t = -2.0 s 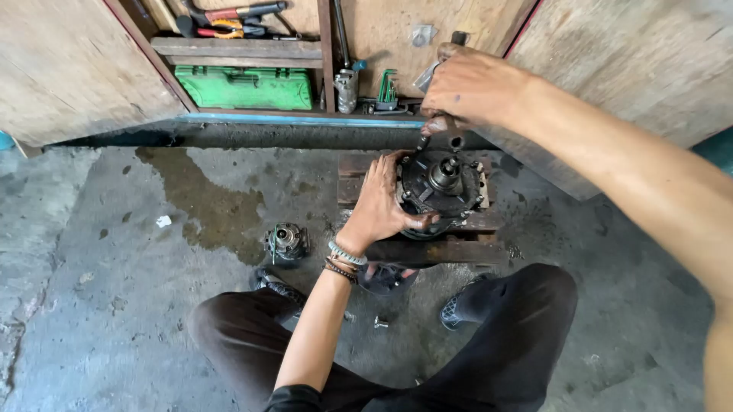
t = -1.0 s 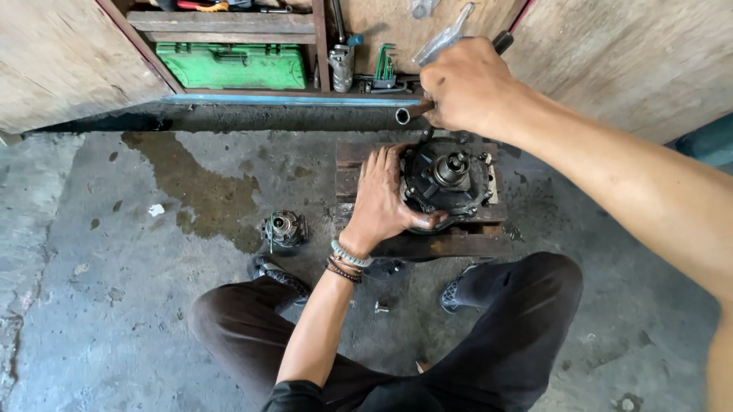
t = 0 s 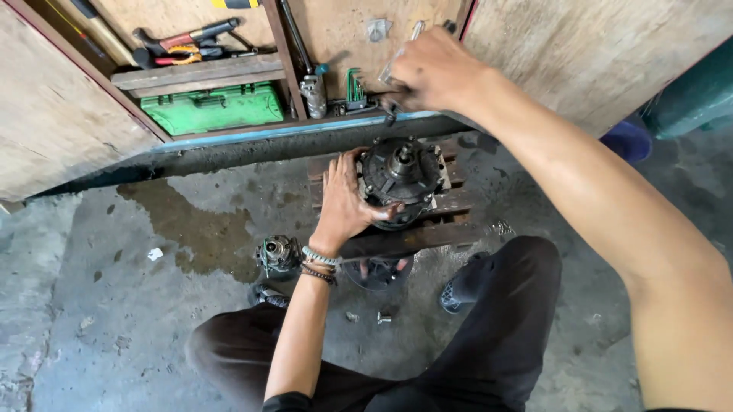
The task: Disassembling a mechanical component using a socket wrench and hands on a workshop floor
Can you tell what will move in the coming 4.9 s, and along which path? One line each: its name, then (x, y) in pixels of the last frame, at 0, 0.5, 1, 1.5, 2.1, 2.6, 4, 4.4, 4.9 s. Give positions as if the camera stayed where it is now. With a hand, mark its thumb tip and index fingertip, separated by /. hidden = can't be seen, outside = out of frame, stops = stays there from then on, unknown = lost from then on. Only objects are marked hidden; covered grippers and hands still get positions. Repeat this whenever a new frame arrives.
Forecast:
T-handle socket wrench: (415, 73) (441, 88) (433, 98) (425, 89) (427, 90) (458, 81) (424, 89) (422, 85) (442, 70)
right hand: (416, 96)/(427, 90) (415, 113)/(448, 100) (428, 109)/(432, 101) (414, 114)/(429, 102) (429, 102)/(440, 111) (455, 91)/(461, 98) (416, 104)/(419, 103) (417, 111)/(420, 102) (441, 87)/(444, 81)

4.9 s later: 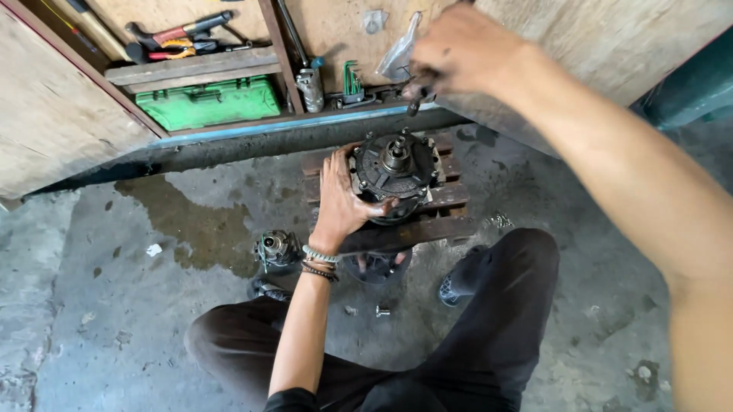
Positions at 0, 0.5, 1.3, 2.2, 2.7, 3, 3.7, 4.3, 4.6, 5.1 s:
T-handle socket wrench: (438, 59) (458, 88) (453, 85) (433, 89) (437, 105) (437, 99) (437, 108) (440, 101) (434, 110) (437, 107)
round black gearbox housing with shaft: (394, 172) (391, 172) (392, 173) (394, 173) (402, 184) stops
left hand: (396, 200)/(358, 145) (394, 199)/(357, 143) (394, 199)/(357, 144) (396, 200)/(359, 142) (425, 153)/(410, 120) (431, 141)/(423, 130) (426, 136)/(424, 125) (428, 137)/(423, 127) (411, 144)/(421, 126) (423, 140)/(418, 133)
right hand: (437, 77)/(440, 71) (455, 92)/(444, 96) (450, 104)/(443, 99) (423, 113)/(449, 107) (432, 117)/(426, 86) (420, 109)/(433, 84) (470, 48)/(408, 67) (446, 108)/(450, 116) (446, 134)/(457, 127) (438, 110)/(455, 121)

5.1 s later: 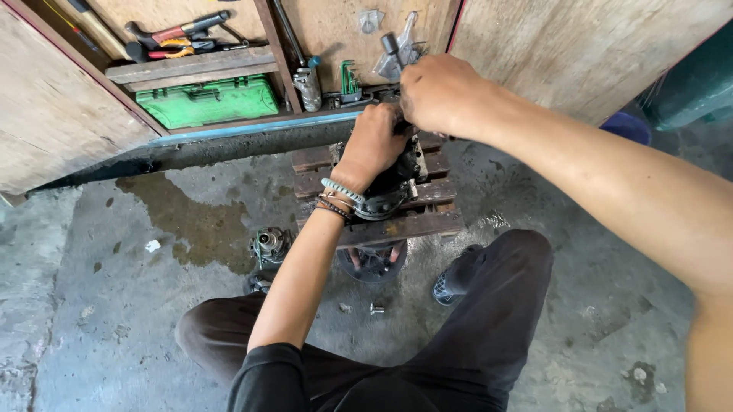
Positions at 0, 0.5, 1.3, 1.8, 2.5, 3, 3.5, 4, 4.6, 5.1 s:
T-handle socket wrench: (415, 98) (411, 98) (419, 90) (422, 92) (419, 94) (419, 91) (418, 90) (415, 87) (425, 73) (467, 129)
left hand: (403, 132)/(398, 125) (405, 135)/(395, 121) (407, 126)/(408, 115) (411, 130)/(410, 115) (381, 204)/(370, 132) (385, 204)/(371, 134) (385, 202)/(367, 133) (387, 205)/(369, 134) (385, 204)/(366, 136) (379, 208)/(350, 125)
right hand: (413, 101)/(430, 111) (441, 61)/(385, 33) (423, 109)/(424, 99) (430, 101)/(435, 99) (426, 92)/(436, 94) (407, 100)/(423, 89) (405, 96)/(435, 98) (419, 92)/(431, 101) (395, 95)/(436, 86) (451, 137)/(461, 128)

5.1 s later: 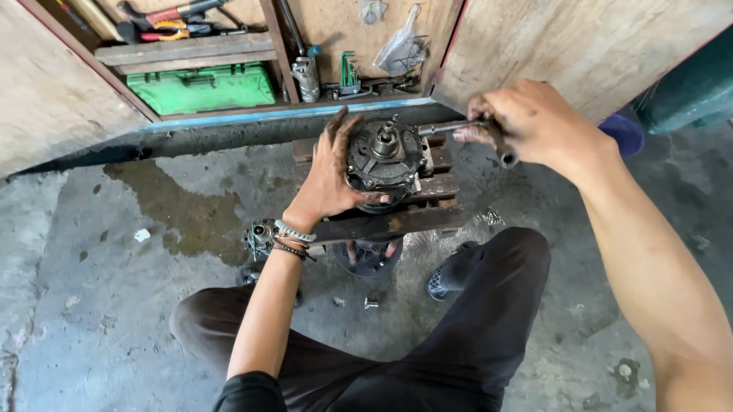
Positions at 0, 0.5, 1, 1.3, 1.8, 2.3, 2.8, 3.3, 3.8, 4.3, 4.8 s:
T-handle socket wrench: (481, 124) (458, 144) (437, 144) (435, 145) (436, 145) (438, 145) (436, 146) (437, 139) (423, 142) (392, 152) (397, 148)
left hand: (387, 201)/(361, 116) (384, 197)/(347, 121) (383, 192)/(353, 125) stops
right hand: (464, 132)/(475, 123) (475, 146)/(450, 143) (448, 135)/(420, 147) (445, 145)/(413, 148) (432, 147)/(423, 145) (418, 166)/(435, 148) (414, 169)/(435, 149) (415, 166)/(435, 145) (428, 121)/(419, 139) (388, 153)/(385, 149) (385, 151)/(395, 151)

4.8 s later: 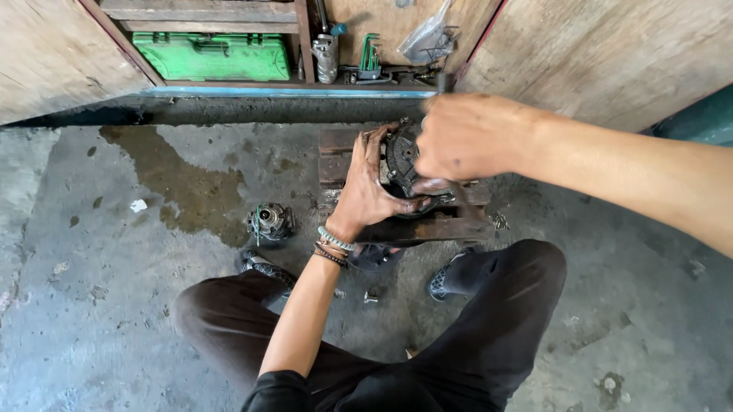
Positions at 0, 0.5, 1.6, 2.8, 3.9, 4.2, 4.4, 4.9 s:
T-handle socket wrench: (449, 153) (447, 181) (431, 137) (429, 114) (425, 84) (413, 86) (413, 84) (420, 84)
right hand: (436, 155)/(446, 156) (428, 160)/(444, 178) (427, 122)/(429, 132) (406, 152)/(421, 129) (422, 94)/(414, 101) (406, 83)/(421, 100) (401, 86)/(416, 99) (413, 91)/(424, 98)

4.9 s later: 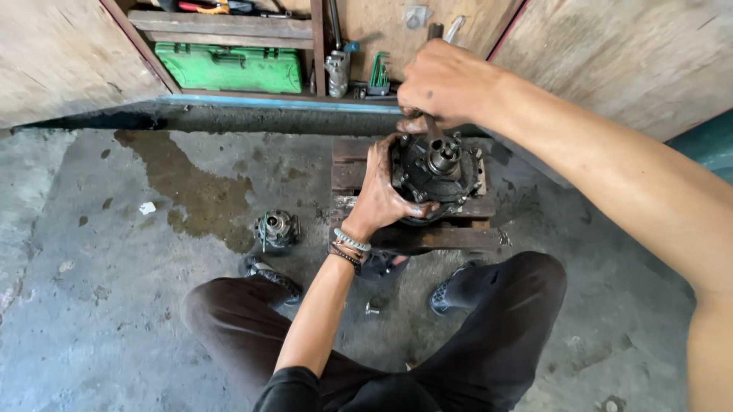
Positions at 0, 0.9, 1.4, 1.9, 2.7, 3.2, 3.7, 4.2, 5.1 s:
T-handle socket wrench: (431, 96) (453, 86) (441, 85) (495, 29) (473, 101) (442, 86) (482, 89) (496, 96) (498, 107)
right hand: (424, 102)/(434, 109) (433, 91)/(457, 98) (418, 94)/(450, 104) (454, 71)/(476, 50) (480, 100)/(465, 101) (437, 98)/(460, 98) (467, 99)/(488, 99) (470, 118)/(488, 109) (500, 129)/(494, 125)

